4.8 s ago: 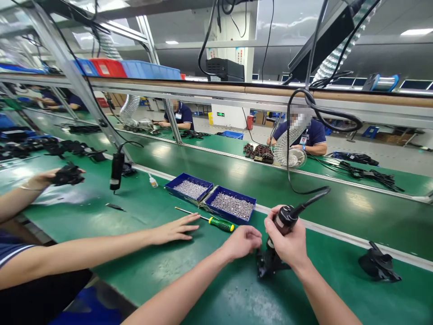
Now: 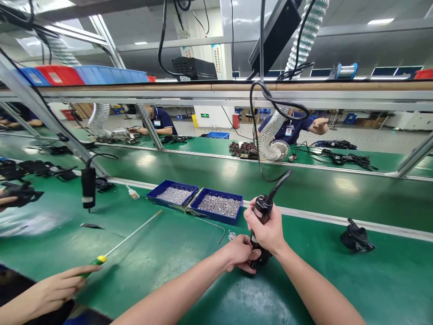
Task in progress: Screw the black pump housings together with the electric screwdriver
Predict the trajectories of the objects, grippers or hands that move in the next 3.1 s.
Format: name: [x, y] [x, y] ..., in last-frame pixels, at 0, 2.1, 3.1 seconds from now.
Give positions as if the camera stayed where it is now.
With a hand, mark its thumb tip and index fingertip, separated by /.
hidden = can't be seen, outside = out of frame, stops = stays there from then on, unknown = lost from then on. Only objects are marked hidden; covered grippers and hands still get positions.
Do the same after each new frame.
black pump housing: [254, 262] [258, 249] [257, 246]
black electric screwdriver: [259, 224] [274, 217] [272, 221]
left hand: [268, 255]/[255, 250] [260, 249]/[251, 243] [259, 247]/[249, 240]
right hand: [245, 211]/[250, 207] [262, 211]/[265, 201] [280, 218]/[264, 205]

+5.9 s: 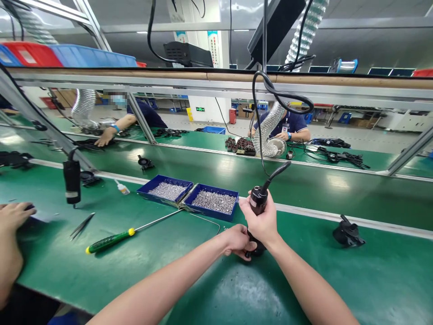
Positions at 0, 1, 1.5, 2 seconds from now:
right hand: [241, 201]/[249, 198] [239, 203]/[247, 198] [240, 201]/[247, 195] [250, 209]/[248, 195]

